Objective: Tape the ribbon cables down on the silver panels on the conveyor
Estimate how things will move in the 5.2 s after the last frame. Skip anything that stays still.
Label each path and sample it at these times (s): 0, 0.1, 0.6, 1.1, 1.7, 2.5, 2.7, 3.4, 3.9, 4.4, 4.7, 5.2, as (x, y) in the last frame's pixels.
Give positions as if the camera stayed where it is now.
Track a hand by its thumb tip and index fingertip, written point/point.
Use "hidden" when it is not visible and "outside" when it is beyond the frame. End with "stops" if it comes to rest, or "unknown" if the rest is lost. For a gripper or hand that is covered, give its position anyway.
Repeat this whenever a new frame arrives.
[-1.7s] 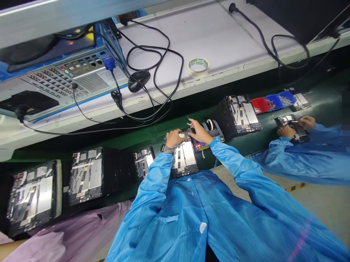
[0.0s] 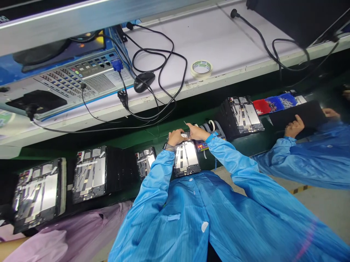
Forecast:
thin metal tweezers: (187, 124) (187, 123) (187, 125) (187, 125) (185, 127) (195, 126) (195, 126) (202, 137) (177, 135) (170, 134) (168, 134) (171, 135)
left hand: (189, 139)/(185, 133) (189, 139)/(185, 133) (189, 138)/(185, 133) (189, 138)/(185, 133) (190, 138)/(185, 133) (189, 138)/(184, 133) (188, 138)/(184, 133) (191, 141)/(184, 133) (167, 140)/(166, 136) (170, 144)/(169, 140) stops
right hand: (190, 139)/(186, 124) (190, 139)/(186, 124) (188, 139)/(185, 125) (188, 139)/(186, 126) (188, 138)/(185, 127) (190, 140)/(195, 126) (190, 140)/(194, 125) (200, 140)/(202, 134) (179, 144)/(177, 135) (175, 140)/(169, 135) (175, 140)/(167, 135) (177, 141)/(171, 135)

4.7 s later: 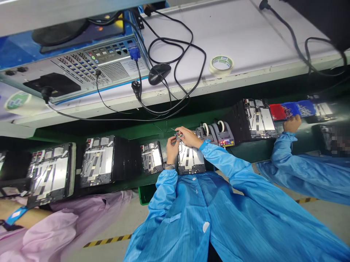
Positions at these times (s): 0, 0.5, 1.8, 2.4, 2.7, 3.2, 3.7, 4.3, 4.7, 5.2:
thin metal tweezers: (176, 130) (179, 131) (184, 150) (184, 150) (184, 151) (186, 150) (184, 143) (184, 143) (192, 139) (201, 145)
right hand: (183, 137)/(175, 131) (184, 138)/(179, 132) (187, 138)/(182, 139) (187, 136)/(183, 138) (187, 136)/(182, 138) (187, 139)/(183, 140) (186, 144)/(179, 140) (186, 144)/(179, 142) (195, 140)/(191, 139) (202, 146)/(198, 146)

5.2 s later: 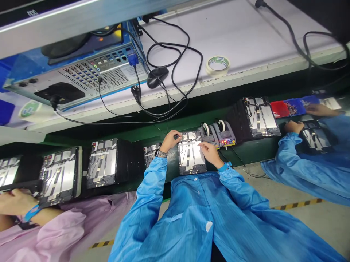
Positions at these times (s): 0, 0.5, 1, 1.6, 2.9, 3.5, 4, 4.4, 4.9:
silver tablet panel with ribbon cables: (191, 154) (191, 154) (191, 153) (152, 160) stops
thin metal tweezers: (201, 146) (204, 147) (206, 149) (178, 163) (202, 153) (192, 146) (184, 141) stops
left hand: (181, 138)/(181, 137) (184, 139)/(181, 137) (181, 151)/(176, 144) (143, 164)/(145, 162) (175, 154)/(176, 151) (177, 146)/(178, 145) (178, 145)/(178, 145) stops
right hand: (203, 147)/(199, 147) (205, 148)/(201, 148) (203, 154)/(202, 147) (175, 168)/(170, 161) (202, 154)/(203, 155) unknown

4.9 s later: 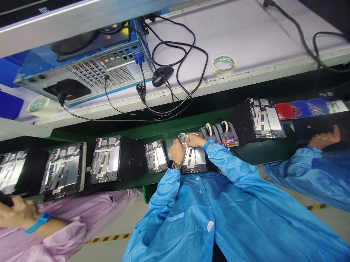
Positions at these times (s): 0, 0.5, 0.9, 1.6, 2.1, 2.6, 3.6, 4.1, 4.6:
thin metal tweezers: (187, 140) (195, 143) (195, 144) (195, 145) (196, 145) (196, 145) (226, 150) (232, 154) (232, 152)
left hand: (182, 145)/(181, 143) (188, 152)/(188, 146) (197, 162)/(198, 151) (198, 160)/(199, 149) (199, 160)/(199, 149) (199, 160)/(198, 149) (191, 155)/(187, 145) stops
right hand: (190, 146)/(189, 146) (195, 145)/(197, 148) (196, 144)/(197, 147) (196, 145)/(197, 147) (197, 144)/(197, 146) (196, 144)/(199, 143) (222, 149)/(223, 151) (231, 150)/(232, 153) (231, 147)/(236, 152)

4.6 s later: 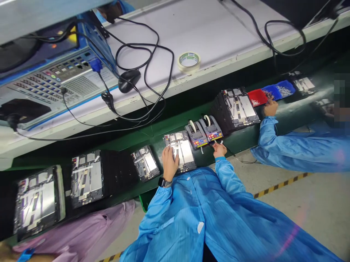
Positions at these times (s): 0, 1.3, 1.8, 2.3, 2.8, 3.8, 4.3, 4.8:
thin metal tweezers: (218, 144) (216, 138) (202, 133) (185, 120) (182, 126) stops
left hand: (176, 155)/(174, 148) (183, 136)/(183, 135) (183, 138)/(185, 139) (183, 137)/(183, 137) (183, 138)/(178, 132) stops
right hand: (216, 140)/(221, 144) (214, 142)/(219, 132) (198, 137)/(207, 125) (186, 136)/(184, 118) (187, 137)/(182, 127) stops

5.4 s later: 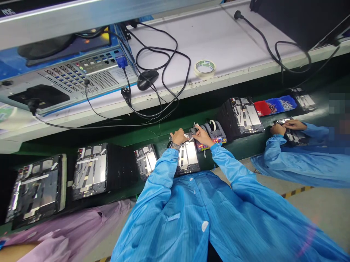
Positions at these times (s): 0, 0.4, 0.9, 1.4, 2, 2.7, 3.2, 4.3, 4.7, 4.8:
thin metal tweezers: (195, 126) (196, 129) (187, 132) (173, 131) (170, 134) (170, 133) (174, 134) (178, 152) stops
left hand: (190, 139)/(185, 133) (190, 139)/(184, 134) (173, 133)/(171, 130) (172, 143)/(170, 140) (172, 144)/(171, 142) (173, 143)/(170, 141) (174, 142)/(170, 141) (174, 142)/(175, 139) stops
right hand: (192, 137)/(194, 126) (191, 141)/(197, 129) (186, 143)/(187, 131) (178, 141)/(172, 133) (177, 141)/(171, 135) (177, 139)/(170, 134) (179, 140)/(173, 134) (180, 140)/(176, 142) stops

